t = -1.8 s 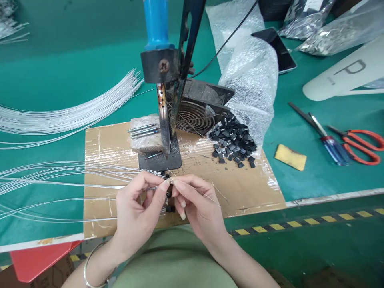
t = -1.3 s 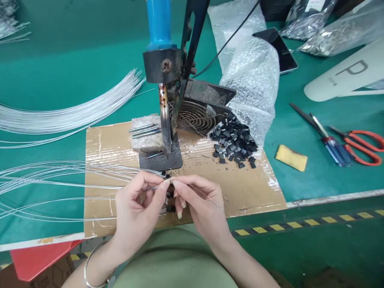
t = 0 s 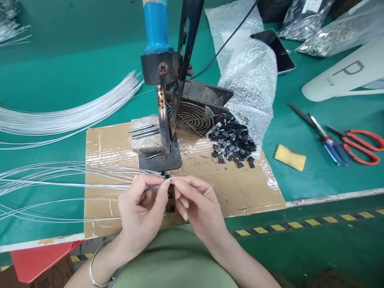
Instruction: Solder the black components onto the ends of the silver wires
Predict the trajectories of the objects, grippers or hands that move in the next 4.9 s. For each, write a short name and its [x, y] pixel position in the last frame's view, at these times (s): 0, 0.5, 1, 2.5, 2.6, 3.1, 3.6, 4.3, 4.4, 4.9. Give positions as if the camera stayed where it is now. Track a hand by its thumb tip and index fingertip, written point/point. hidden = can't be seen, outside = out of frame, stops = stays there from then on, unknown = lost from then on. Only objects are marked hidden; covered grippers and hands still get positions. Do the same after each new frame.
bunch of silver wires: [84, 185] [87, 186] [86, 186] [90, 178] [90, 178] [87, 172] [87, 166] stops
thin solder wire: [205, 196] [262, 199] [251, 198] [216, 201] [209, 198] [208, 194] [205, 183] stops
small black component: [221, 161] [222, 162] [223, 162] [178, 177] [177, 175] [171, 164] [168, 158] stops
left hand: [165, 184]/[165, 187] [162, 180]/[163, 182] [164, 183]/[165, 185] [171, 179]/[170, 184] [171, 178]/[170, 182] [167, 168]/[164, 172] [163, 160]/[161, 165] stops
right hand: [176, 183]/[172, 183] [223, 159]/[226, 161] [224, 159]/[222, 162] [200, 178]/[181, 163] [200, 180]/[187, 162] [185, 178]/[192, 190] [183, 168]/[191, 182] stops

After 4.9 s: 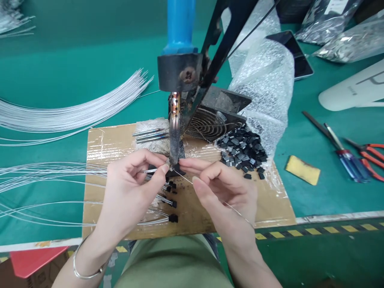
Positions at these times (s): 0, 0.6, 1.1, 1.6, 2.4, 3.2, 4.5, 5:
thin solder wire: [216, 197] [216, 199] [216, 198] [215, 198] [215, 200] [214, 207] stops
right hand: [190, 178]/[198, 193] [189, 180]/[197, 194] [189, 180]/[197, 194] [189, 178]/[196, 192] [189, 179]/[196, 194] [186, 180]/[192, 194] [185, 180]/[188, 191] [185, 182]/[187, 192]

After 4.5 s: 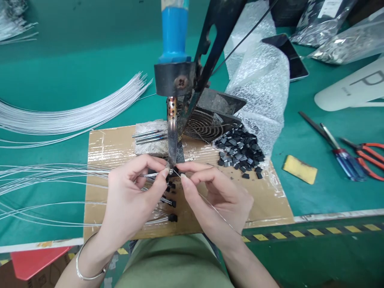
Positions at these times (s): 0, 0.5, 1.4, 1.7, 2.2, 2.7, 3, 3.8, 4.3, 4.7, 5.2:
bunch of silver wires: [84, 170] [84, 170] [70, 171] [70, 171] [70, 171] [70, 171] [70, 171] hidden hidden hidden hidden
thin solder wire: [211, 206] [211, 206] [268, 207] [269, 205] [268, 205] [271, 206] [274, 209] [216, 274] [216, 259] [218, 244] [210, 239]
bunch of silver wires: hidden hidden hidden hidden [79, 121] [67, 119] [52, 121] [34, 260] [55, 246] [62, 232] [62, 229]
left hand: [166, 171]/[169, 176] [166, 171]/[169, 175] [99, 139]/[99, 136] [110, 121]/[108, 124] [107, 118]/[104, 114] [88, 107]/[89, 111] [76, 109]/[76, 113] [94, 238]/[96, 257] [103, 239]/[104, 254] [104, 240]/[100, 247] [121, 233]/[121, 225]
right hand: [184, 180]/[186, 190] [184, 182]/[186, 191] [243, 170]/[244, 180] [243, 169]/[245, 178] [241, 169]/[242, 178] [249, 171]/[248, 179] [254, 173]/[252, 181] [178, 252]/[180, 257] [186, 247]/[183, 239] [189, 238]/[191, 239] [179, 230]/[187, 244]

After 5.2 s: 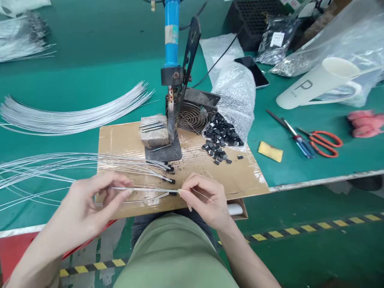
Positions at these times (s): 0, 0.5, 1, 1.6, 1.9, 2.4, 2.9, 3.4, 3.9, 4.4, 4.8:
thin solder wire: [202, 194] [210, 190] [205, 194] [203, 186] [210, 177] [203, 175] [203, 173] [204, 173] [202, 172] [203, 172] [206, 174]
bunch of silver wires: [90, 184] [106, 167] [110, 159] [107, 161] [108, 160] [110, 161] stops
left hand: [133, 194]/[132, 190] [171, 175]/[171, 185] [170, 173]/[170, 177] [170, 172]/[170, 177] [169, 171]/[169, 177] [168, 170]/[169, 176] [168, 172]/[170, 178] [168, 172]/[169, 176] [169, 169]/[170, 174] [170, 168]/[171, 172] [170, 171]/[172, 177]
right hand: [178, 191]/[185, 201] [191, 183]/[183, 170] [189, 188]/[179, 165] [204, 177]/[187, 170] [190, 165]/[184, 169] [178, 168]/[174, 167] [178, 167]/[175, 171] [179, 167]/[175, 170] [179, 165]/[175, 168] [180, 162]/[175, 164] [180, 166]/[176, 168]

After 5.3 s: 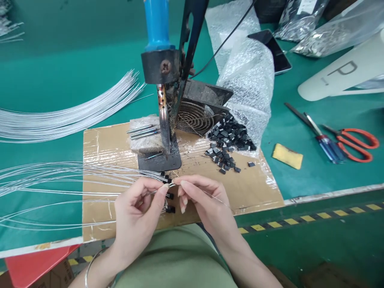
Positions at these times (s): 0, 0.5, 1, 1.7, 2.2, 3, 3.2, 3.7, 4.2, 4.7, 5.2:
thin solder wire: [210, 196] [209, 202] [210, 202] [213, 198] [210, 201] [233, 200] [271, 200] [252, 205] [236, 195] [216, 201] [215, 201]
small black component: [223, 171] [223, 171] [223, 171] [223, 171] [223, 171] [223, 171] [223, 171] [219, 169] [207, 171] [177, 182] [176, 182]
left hand: [164, 187]/[165, 194] [166, 189]/[166, 194] [167, 190]/[168, 194] [167, 190]/[169, 194] [167, 188]/[169, 192] [166, 185]/[166, 186] [164, 185]/[165, 184] [166, 184]/[167, 186] [166, 184]/[167, 186] [170, 188]/[171, 191] [169, 188]/[172, 189]
right hand: [180, 184]/[175, 185] [174, 189]/[173, 191] [177, 190]/[175, 193] [179, 189]/[175, 192] [179, 187]/[175, 188] [236, 172]/[198, 180] [241, 169]/[229, 173] [219, 170]/[220, 170] [204, 175]/[203, 169] [179, 185]/[172, 180] [179, 186]/[174, 180]

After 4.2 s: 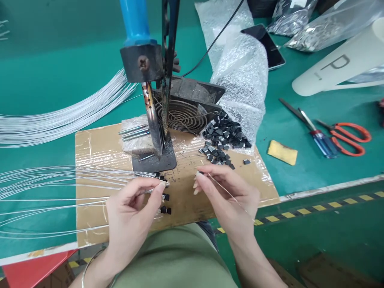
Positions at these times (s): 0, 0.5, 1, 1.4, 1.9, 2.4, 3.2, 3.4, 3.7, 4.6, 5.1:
thin solder wire: [230, 195] [210, 202] [208, 203] [209, 201] [209, 202] [203, 200] [198, 182] stops
bunch of silver wires: [79, 205] [80, 203] [79, 202] [79, 202] [80, 198] [78, 191] [76, 180] [75, 181] [75, 179] [73, 180] [72, 179]
small black component: [199, 173] [169, 185] [168, 185] [169, 185] [169, 181] [163, 168] [158, 156] stops
left hand: [160, 186]/[161, 188] [164, 190]/[165, 194] [163, 190]/[166, 192] [163, 189]/[166, 192] [163, 186]/[164, 188] [160, 176]/[161, 178] [154, 163]/[155, 166] stops
right hand: [199, 176]/[197, 169] [173, 187]/[166, 182] [173, 188]/[167, 182] [173, 188]/[168, 182] [194, 182]/[179, 167] [181, 184]/[186, 194] [175, 170]/[183, 181] stops

